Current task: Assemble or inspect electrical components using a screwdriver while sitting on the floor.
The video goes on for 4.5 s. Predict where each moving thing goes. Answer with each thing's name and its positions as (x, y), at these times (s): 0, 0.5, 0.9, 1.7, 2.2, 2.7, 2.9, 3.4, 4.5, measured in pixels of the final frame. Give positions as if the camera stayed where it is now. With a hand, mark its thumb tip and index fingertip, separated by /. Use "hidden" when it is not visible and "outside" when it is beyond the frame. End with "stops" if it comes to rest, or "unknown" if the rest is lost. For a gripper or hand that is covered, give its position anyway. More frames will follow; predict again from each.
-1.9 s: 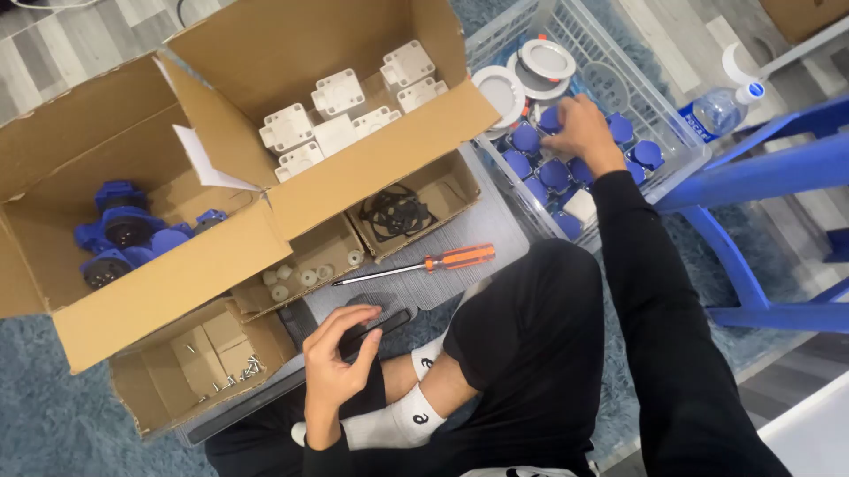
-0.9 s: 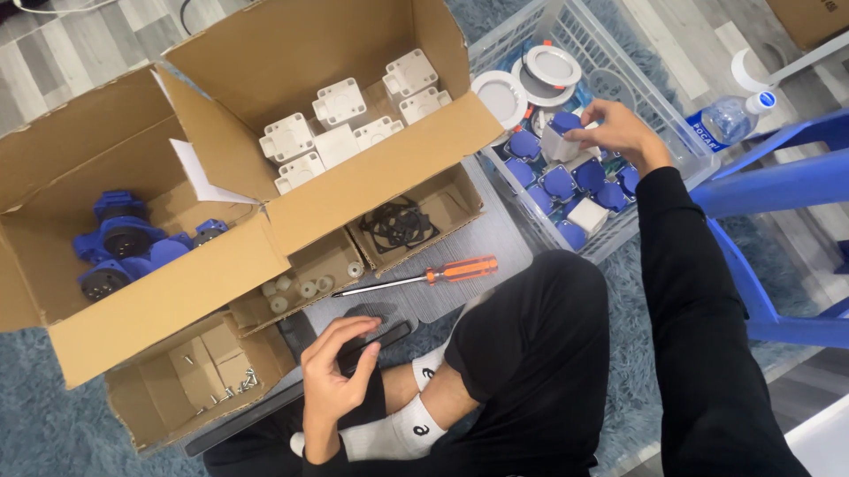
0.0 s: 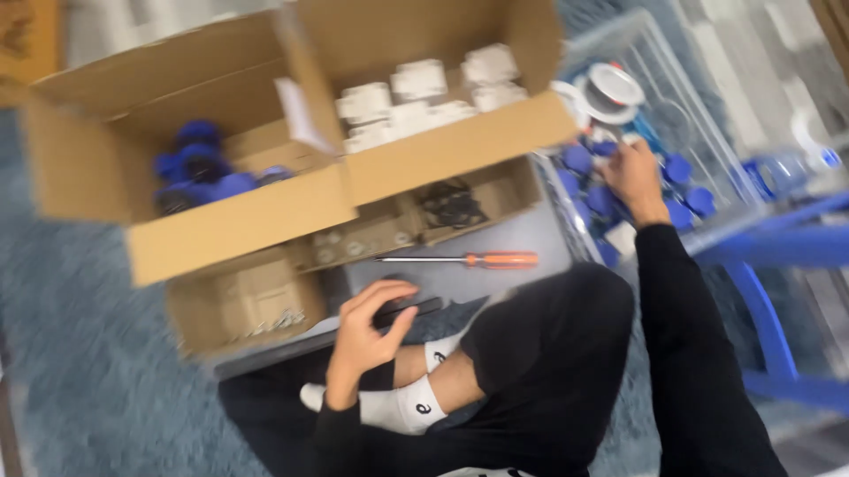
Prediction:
blue socket cover with black terminal core: (199, 162) (199, 162) (191, 158) (166, 145) (369, 352) (386, 314) (383, 308) (390, 308) (370, 307)
left hand: (413, 305)/(416, 292) (426, 330)/(424, 322) (229, 155)/(222, 127) (172, 126)/(143, 123) (340, 348)/(372, 311) (403, 341)/(392, 288) (400, 329)/(386, 284) (419, 321)/(380, 292) (396, 327)/(367, 299)
right hand: (597, 169)/(614, 158) (588, 204)/(608, 187) (575, 253)/(584, 253) (582, 248)/(583, 251) (427, 211)/(443, 199) (474, 199)/(487, 179) (463, 195)/(471, 184) (479, 222)/(488, 194) (420, 304)/(415, 297)

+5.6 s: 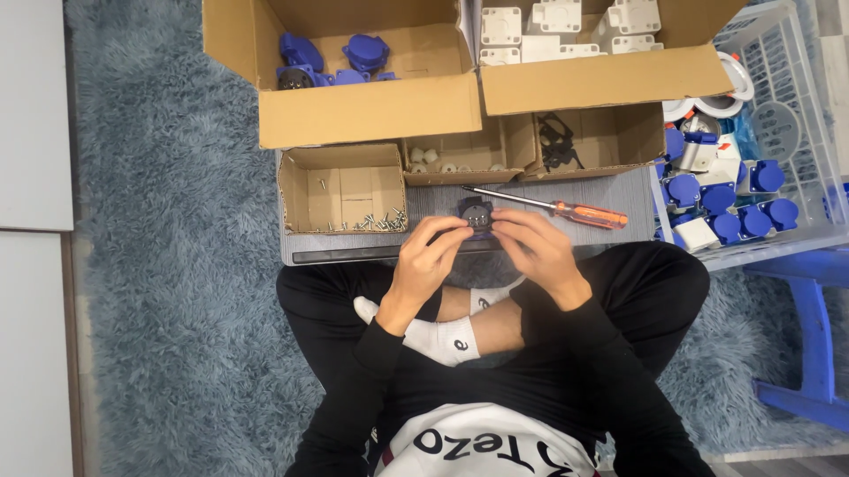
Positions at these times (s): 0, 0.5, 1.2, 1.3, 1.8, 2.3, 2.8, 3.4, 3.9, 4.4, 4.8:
blue socket cover with black terminal core: (476, 219) (476, 217) (477, 218) (478, 218) (478, 218) (475, 220) (491, 237) (487, 296) (428, 329) (387, 313) (385, 312)
black rubber gasket: (476, 216) (476, 214) (477, 215) (477, 215) (478, 217) (475, 220) (491, 238) (487, 299) (428, 329) (388, 310) (388, 309)
white plastic socket housing: (556, 16) (556, 16) (556, 16) (556, 16) (556, 16) (556, 16) (556, 16) (556, 16) (556, 16) (557, 19) outside
left hand: (463, 230)/(471, 231) (461, 228)/(473, 229) (465, 231)/(470, 230) (465, 234)/(470, 233) (466, 241)/(466, 240) (480, 240)/(463, 192) (501, 260)/(482, 213) (497, 315)/(480, 270) (438, 340)/(429, 309) (400, 318)/(386, 289) (404, 322)/(376, 293)
right hand: (495, 228)/(492, 225) (492, 224)/(490, 220) (494, 229)/(491, 227) (496, 231)/(489, 231) (499, 230)/(491, 232) (502, 219)/(498, 215) (514, 223)/(506, 214) (505, 276)/(497, 269) outside (539, 19)/outside outside

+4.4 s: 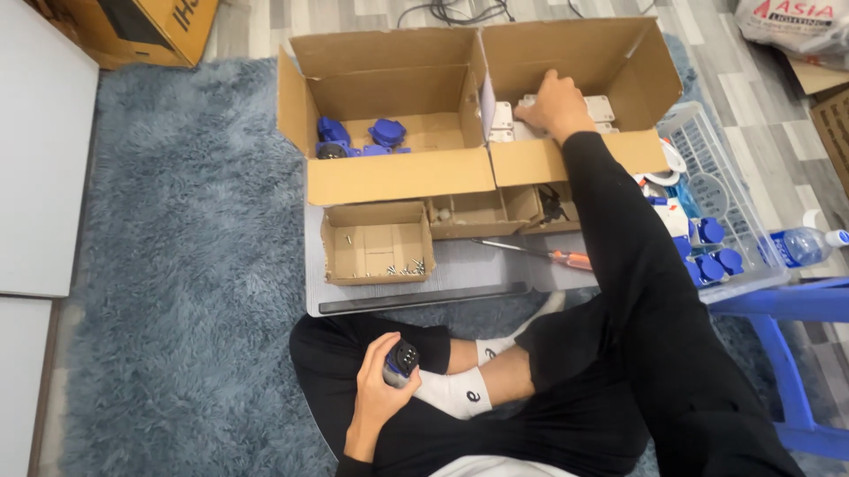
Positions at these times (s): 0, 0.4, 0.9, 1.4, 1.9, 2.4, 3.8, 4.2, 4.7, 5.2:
blue socket cover with black terminal core: (401, 360) (398, 359) (417, 362) (459, 354) (494, 359) (512, 375) (493, 377) (472, 386) (461, 389) (470, 406)
white plastic socket housing: (531, 111) (568, 83) (554, 305) (511, 336) (516, 361) (526, 366) (489, 349) (469, 359) (456, 362) (462, 376)
left hand: (413, 365)/(399, 336) (416, 369)/(390, 341) (430, 383)/(399, 332) (473, 380)/(453, 332) (507, 385)/(493, 336) (526, 405)/(516, 360) (507, 394)/(482, 334) (491, 401)/(457, 335) (481, 406)/(445, 336) (490, 424)/(455, 351)
right hand: (517, 111)/(552, 81) (572, 77)/(596, 58) (562, 341)/(553, 282) (543, 337)/(513, 319) (498, 396)/(495, 335) (504, 401)/(499, 341) (504, 395)/(493, 324) (485, 403)/(470, 335) (474, 408)/(463, 335) (484, 422)/(470, 346)

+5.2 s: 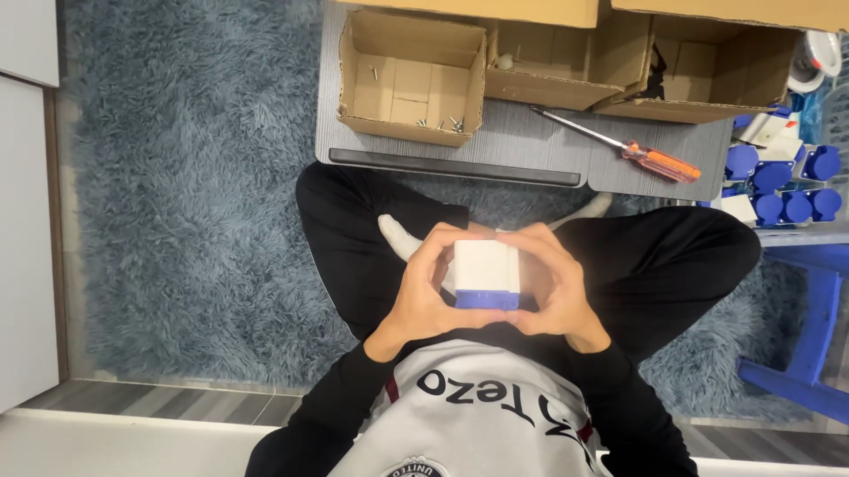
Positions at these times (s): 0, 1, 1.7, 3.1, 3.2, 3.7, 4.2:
blue socket cover with black terminal core: (487, 299) (460, 267) (487, 266) (517, 195) (524, 179) (515, 156) (515, 153)
white plastic socket housing: (486, 266) (479, 244) (523, 279) (554, 194) (558, 178) (549, 153) (546, 153)
left hand: (506, 322)/(485, 238) (468, 264)/(470, 219) (502, 304)/(484, 234) (546, 219)/(537, 156) (549, 200)/(543, 139) (541, 176)/(532, 131) (537, 178)/(528, 130)
right hand: (497, 318)/(502, 236) (489, 273)/(489, 222) (487, 301)/(514, 240) (598, 181)/(604, 114) (592, 120)/(584, 75) (524, 55)/(534, 105) (493, 85)/(495, 86)

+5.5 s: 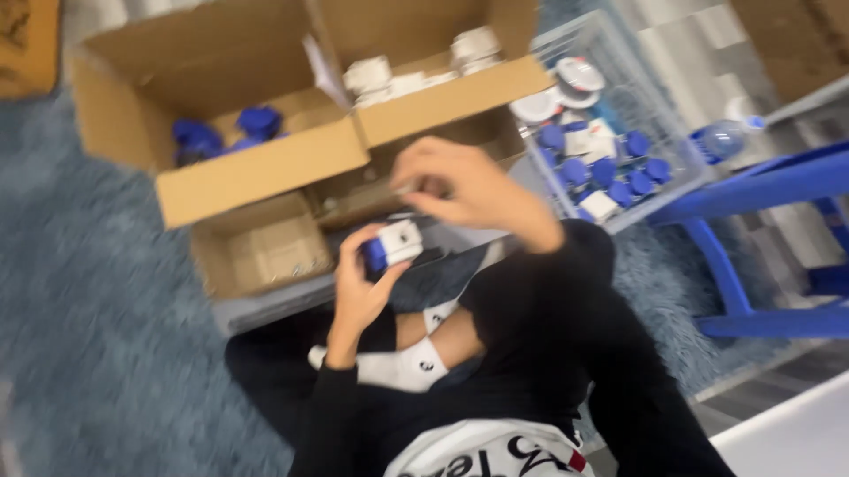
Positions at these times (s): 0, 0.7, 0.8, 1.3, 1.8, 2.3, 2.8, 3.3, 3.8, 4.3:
blue socket cover with black terminal core: (373, 254) (375, 252) (375, 252) (376, 255) (375, 257) (373, 263) (380, 258) (436, 331) (471, 349) (415, 337)
white plastic socket housing: (401, 241) (401, 244) (401, 244) (400, 245) (399, 249) (396, 254) (398, 254) (453, 320) (475, 321) (444, 321)
small white cable gland: (405, 189) (410, 237) (410, 238) (412, 237) hidden hidden hidden hidden hidden hidden
left hand: (406, 264)/(374, 235) (408, 266)/(370, 246) (408, 266)/(371, 246) (408, 268)/(371, 248) (407, 270)/(368, 247) (406, 275)/(368, 253) (412, 277)/(369, 250) (436, 334)/(444, 304) (458, 338)/(476, 319) (446, 345)/(423, 305)
right hand: (406, 198)/(395, 187) (417, 241)/(415, 242) (416, 241)/(414, 243) (406, 245)/(412, 241) (406, 258)/(415, 239) (403, 261)/(403, 247) (392, 257)/(408, 242) (449, 259)/(422, 285) (500, 272)/(453, 304) (459, 305)/(433, 291)

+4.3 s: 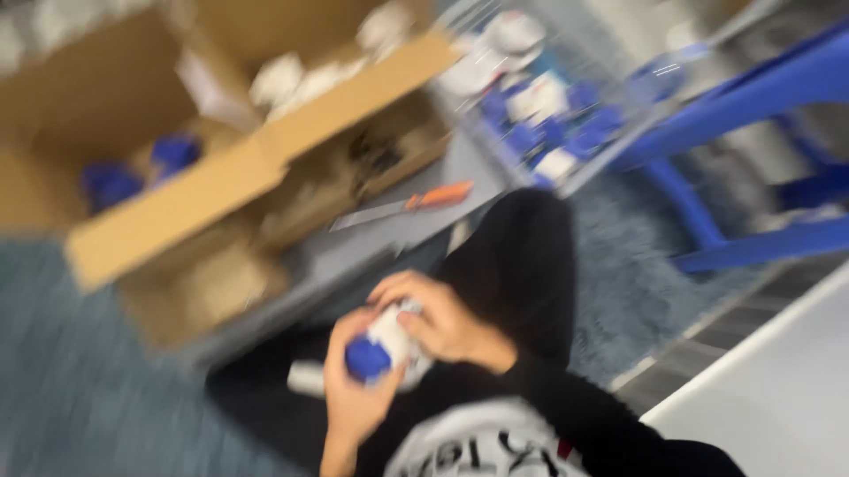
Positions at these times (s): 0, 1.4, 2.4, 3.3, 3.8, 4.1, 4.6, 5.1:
blue socket cover with black terminal core: (367, 358) (356, 354) (355, 358) (373, 362) (376, 342) (361, 351) (340, 362) (343, 377)
white plastic socket housing: (395, 334) (376, 374) (370, 367) (380, 371) (392, 370) (379, 376) (362, 381) (358, 389)
small white cable gland: hidden (399, 351) (395, 336) hidden hidden (387, 360) (377, 360) (385, 359)
left hand: (404, 357)/(374, 320) (382, 380)/(350, 324) (391, 371)/(341, 330) (406, 373)/(360, 335) (382, 364)/(377, 339) (363, 366)/(358, 334) (361, 378)/(329, 334) (375, 393)/(330, 347)
right hand: (401, 318)/(380, 306) (409, 366)/(402, 342) (398, 338)/(391, 326) (400, 327)/(409, 340) (406, 368)/(427, 353) (388, 383)/(383, 358) (382, 367)/(369, 357) (378, 358)/(400, 362)

